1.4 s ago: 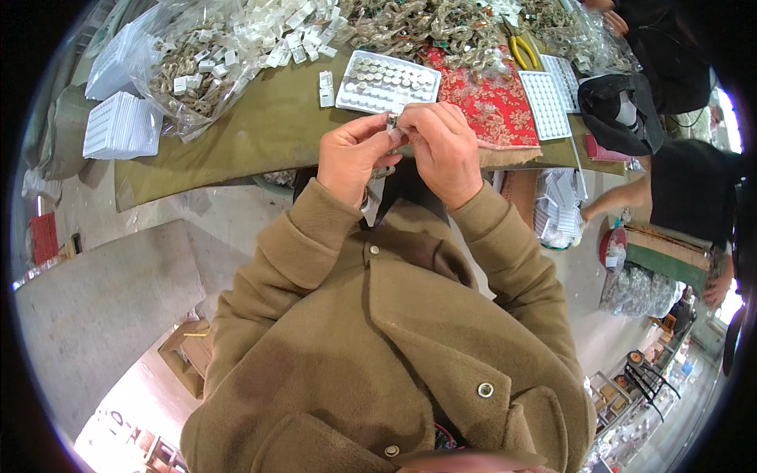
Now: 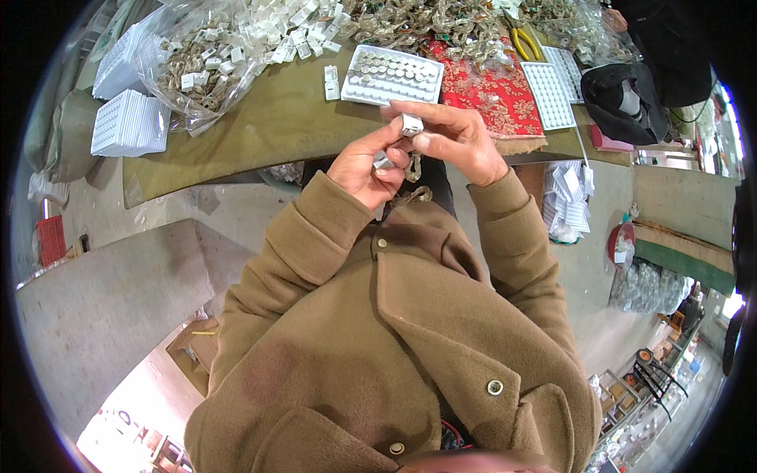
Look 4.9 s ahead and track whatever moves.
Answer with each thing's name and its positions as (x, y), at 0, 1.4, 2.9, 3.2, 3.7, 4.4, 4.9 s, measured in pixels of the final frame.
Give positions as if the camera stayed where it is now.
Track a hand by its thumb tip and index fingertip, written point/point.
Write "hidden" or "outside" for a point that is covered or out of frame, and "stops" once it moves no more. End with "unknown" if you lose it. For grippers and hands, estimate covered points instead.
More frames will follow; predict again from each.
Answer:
coiled string light with white battery case: (410, 128) (414, 142) (422, 128) (415, 132) (416, 133) (184, 41) (188, 98)
left hand: (391, 120)/(411, 126) (407, 127)/(419, 141) (409, 115)/(427, 127) (408, 118)/(417, 133) (408, 120)/(417, 132) (194, 14)/(189, 9) (403, 86)/(423, 86)
right hand: (420, 137)/(398, 109) (422, 143)/(409, 120) (439, 124)/(437, 120) (435, 131)/(432, 124) (433, 129)/(430, 122) (466, 62)/(454, 51) (489, 69)/(484, 57)

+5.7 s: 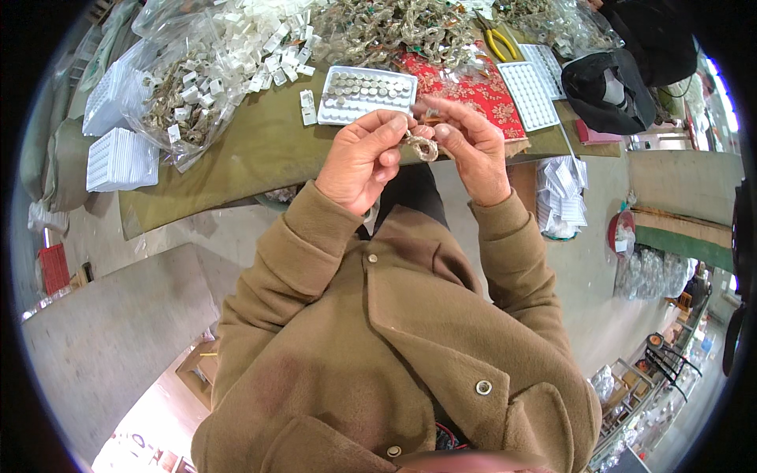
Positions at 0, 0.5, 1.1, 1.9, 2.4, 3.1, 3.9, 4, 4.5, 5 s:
coiled light wire with green circuit board: (421, 145) (414, 147) (405, 144) (407, 146) (393, 165) (408, 152) (366, 161) (376, 167) (384, 187) (387, 171)
small white hinged battery case: (307, 108) (307, 108) (307, 108) (307, 108) (307, 108) (307, 108) (363, 125) (370, 129) (364, 127) (373, 131)
left hand: (399, 122)/(408, 122) (410, 149)/(402, 144) (393, 149)/(392, 144) (404, 155)/(398, 152) (394, 147)/(393, 146) (298, 97)/(301, 80) (354, 140)/(357, 123) (356, 147)/(364, 134) (353, 148)/(358, 124) (368, 145)/(369, 123)
right hand: (442, 122)/(429, 98) (431, 141)/(422, 131) (415, 134)/(410, 118) (418, 132)/(417, 115) (403, 138)/(406, 132) (413, 125)/(415, 117) (377, 139)/(379, 130) (379, 139)/(381, 132) (385, 148)/(383, 144) (379, 142)/(382, 142)

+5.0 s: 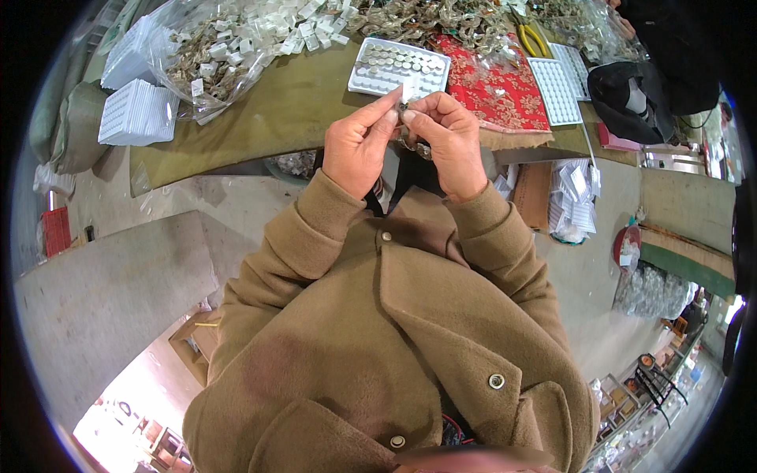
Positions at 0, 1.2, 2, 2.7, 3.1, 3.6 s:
coiled light wire with green circuit board: (414, 143) (420, 115) (418, 131) (426, 127) (422, 128) (418, 130)
small white hinged battery case: (403, 103) (382, 103) (396, 100) (409, 84) (402, 87) (407, 91)
left hand: (399, 115)/(400, 94) (359, 99)/(376, 97) (397, 107)/(406, 103) (399, 90)/(408, 88) (393, 93)/(402, 91) (400, 100)/(405, 96)
right hand: (410, 113)/(412, 113) (405, 119)/(412, 100) (444, 68)/(445, 62) (441, 75)/(434, 66) (436, 77)/(426, 67) (430, 101)/(435, 89)

